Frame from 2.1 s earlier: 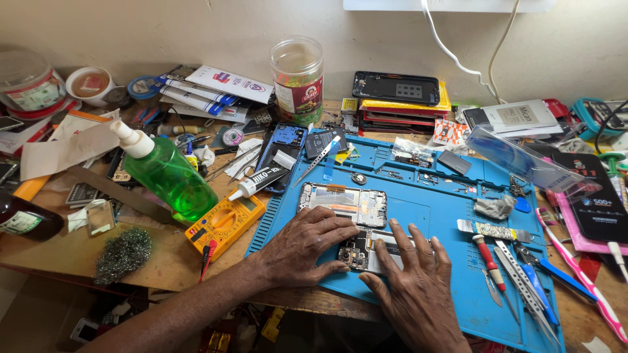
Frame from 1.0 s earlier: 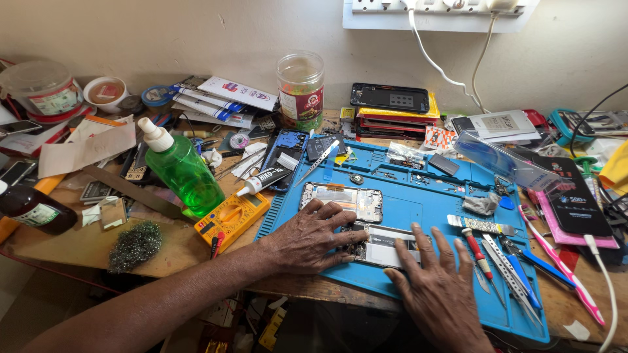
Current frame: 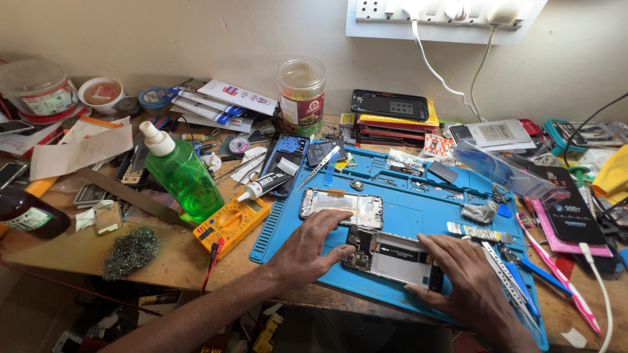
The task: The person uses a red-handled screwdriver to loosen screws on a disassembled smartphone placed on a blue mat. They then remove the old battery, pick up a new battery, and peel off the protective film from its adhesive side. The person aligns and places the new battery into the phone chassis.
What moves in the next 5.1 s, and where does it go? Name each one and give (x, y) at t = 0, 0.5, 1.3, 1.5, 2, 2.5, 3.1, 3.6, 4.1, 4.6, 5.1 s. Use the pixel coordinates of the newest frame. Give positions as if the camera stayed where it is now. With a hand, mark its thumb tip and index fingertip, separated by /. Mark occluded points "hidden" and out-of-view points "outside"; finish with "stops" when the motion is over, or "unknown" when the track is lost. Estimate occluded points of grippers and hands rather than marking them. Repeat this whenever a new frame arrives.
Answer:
smartphone chassis: (392, 259) (407, 257) (402, 234) (378, 246) (364, 246) (344, 241) (346, 225) (285, 216) (252, 248) (273, 222) (283, 236)
black phone battery: (325, 153) (325, 153) (325, 153) (325, 153) (325, 153) (325, 153) (325, 153) (325, 153) (317, 166) (349, 136) (354, 137)
left hand: (350, 253)/(348, 216) (379, 237)/(384, 228) (373, 220)/(382, 207) (350, 226)/(356, 212) (344, 224)/(342, 209) (332, 212)/(328, 200) (321, 204)/(323, 194) (253, 212)/(265, 192) (235, 213)/(254, 190) (233, 219)/(259, 198) (255, 220)/(255, 197)
right hand: (412, 288)/(422, 234) (438, 287)/(461, 240) (448, 263)/(438, 247) (449, 262)/(440, 247) (524, 202)/(530, 190) (504, 130)/(536, 125) (502, 117)/(524, 111) (444, 192)/(446, 185) (318, 163)/(321, 150) (348, 136)/(350, 123) (360, 130)/(360, 129)

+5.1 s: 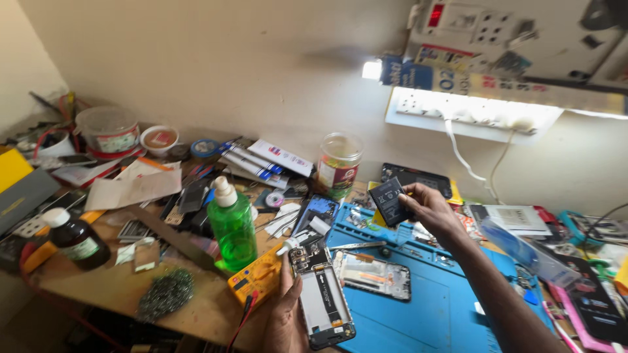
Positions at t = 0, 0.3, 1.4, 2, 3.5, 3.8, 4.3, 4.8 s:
smartphone chassis: (321, 296) (359, 270) (360, 235) (406, 265) (410, 267) (407, 268) (412, 271) (416, 274)
black phone battery: (391, 202) (418, 233) (468, 281) (437, 277) (416, 278) (413, 278) (419, 278) (421, 281)
small yellow packet: (379, 217) (400, 251) hidden (362, 215) stops
left hand: (297, 276)/(294, 251) (365, 260)/(370, 255) (358, 218)/(359, 208) (376, 239)/(406, 243) (409, 272)/(403, 238) (408, 269)/(403, 241) (408, 279)/(411, 268) (408, 275)/(414, 270)
right hand: (399, 197)/(397, 196) (432, 226)/(420, 226) (480, 301)/(490, 258) (449, 258)/(446, 239) (429, 290)/(428, 268) (426, 289)/(420, 267) (433, 286)/(424, 271) (437, 289)/(426, 278)

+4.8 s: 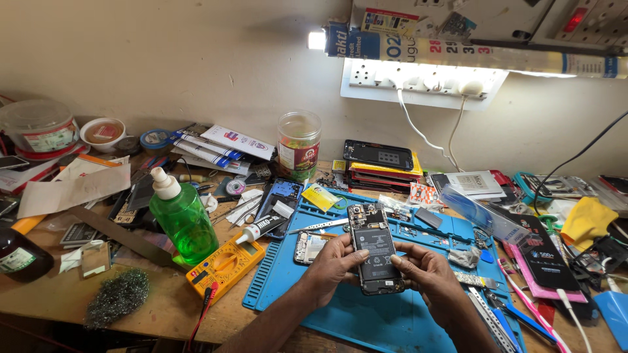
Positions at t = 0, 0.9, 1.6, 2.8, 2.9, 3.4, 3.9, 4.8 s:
smartphone chassis: (375, 248) (379, 257) (379, 249) (318, 262) (315, 264) (310, 265) (308, 270) (311, 275)
black phone battery: (376, 255) (381, 265) (383, 257) (402, 286) (402, 286) (402, 286) (402, 286) (399, 315)
left hand: (366, 251)/(373, 244) (372, 257)/(377, 254) (371, 255)/(377, 244) (299, 253)/(321, 235) (295, 257)/(317, 239) (288, 259)/(312, 241) (287, 263)/(311, 244) (283, 264)/(316, 248)
right hand: (395, 261)/(386, 251) (392, 264)/(387, 258) (396, 268)/(397, 245) (421, 263)/(427, 233) (528, 250)/(471, 193) (435, 227)/(414, 216) (415, 231)/(405, 223) (407, 332)/(413, 295)

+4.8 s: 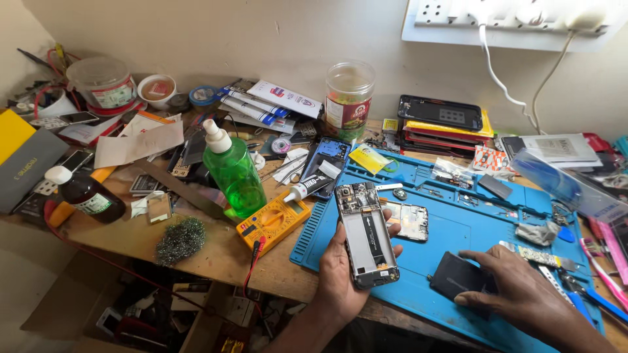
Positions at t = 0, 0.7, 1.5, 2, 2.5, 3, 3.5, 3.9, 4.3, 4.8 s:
smartphone chassis: (367, 234) (372, 236) (375, 233) (380, 239) (387, 243) (392, 246) (399, 254) (398, 255) (396, 247) (390, 241)
black phone battery: (461, 282) (463, 238) (378, 242) (382, 248) (389, 256) (396, 258) (403, 265) (402, 266) (400, 259) (400, 249)
left hand: (338, 221)/(372, 207) (343, 222)/(376, 207) (347, 222)/(381, 212) (372, 232)/(379, 213) (388, 242)/(394, 238) (391, 244)/(398, 237) (400, 252)/(404, 246) (401, 254)/(404, 247) (395, 247)/(399, 241) (390, 241)/(393, 230)
right hand: (464, 300)/(473, 263) (484, 235)/(462, 210) (395, 243)/(392, 221) (396, 248)/(403, 233) (402, 251)/(398, 248) (418, 233)/(404, 228) (414, 230)/(406, 230) (413, 230)/(405, 230) (417, 240)/(414, 223) (414, 250)/(406, 232)

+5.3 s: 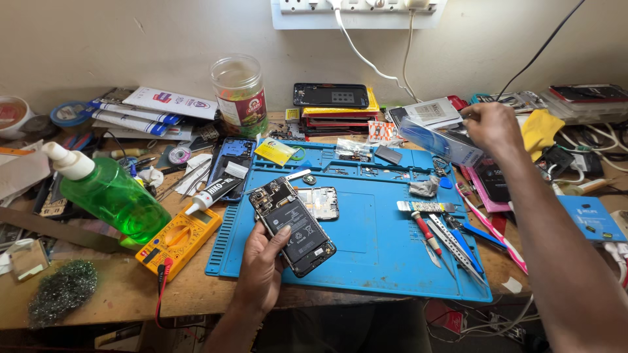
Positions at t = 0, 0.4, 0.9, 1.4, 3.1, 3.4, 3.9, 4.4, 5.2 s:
smartphone chassis: (291, 226) (294, 224) (294, 224) (291, 223) (272, 228) (272, 234) (273, 232) (276, 232) (278, 238)
replacement screen with black PRO film: (427, 115) (427, 115) (410, 114) (424, 111) hidden (364, 218) (299, 226) (295, 225) (289, 231)
left hand: (287, 227)/(287, 213) (291, 227)/(292, 214) (291, 226)/(291, 212) (289, 227)/(290, 213) (272, 215)/(278, 203) (250, 218)/(290, 207) (259, 220)/(293, 207) (269, 220)/(295, 215) (261, 218)/(302, 210)
right hand: (466, 123)/(463, 112) (446, 102)/(430, 98) (439, 134)/(422, 102) (435, 132)/(431, 100) unknown

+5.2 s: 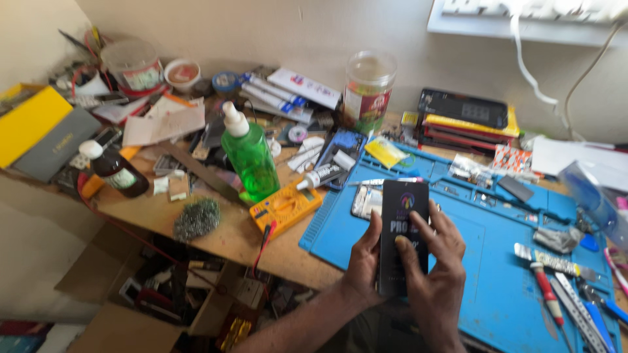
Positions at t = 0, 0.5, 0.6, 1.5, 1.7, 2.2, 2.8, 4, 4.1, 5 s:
replacement screen with black PRO film: (404, 238) (397, 232) (398, 235) (396, 239) (397, 243) (407, 246) (432, 238) (444, 231) (442, 230) (428, 223)
left hand: (371, 216)/(415, 221) (365, 207)/(407, 189) (364, 208)/(404, 188) (366, 207)/(414, 197) (365, 211)/(410, 201) (388, 221)/(430, 198) (437, 226)/(447, 200) (439, 204)/(454, 202) (438, 204)/(453, 202) (419, 187)/(430, 187)
right hand: (399, 245)/(413, 216) (396, 254)/(413, 224) (405, 242)/(417, 217) (423, 280)/(425, 246) (421, 284)/(427, 249) (417, 287)/(434, 246) (437, 265)/(442, 244) (464, 230)/(463, 224) (463, 231)/(462, 225) (452, 237)/(447, 220)

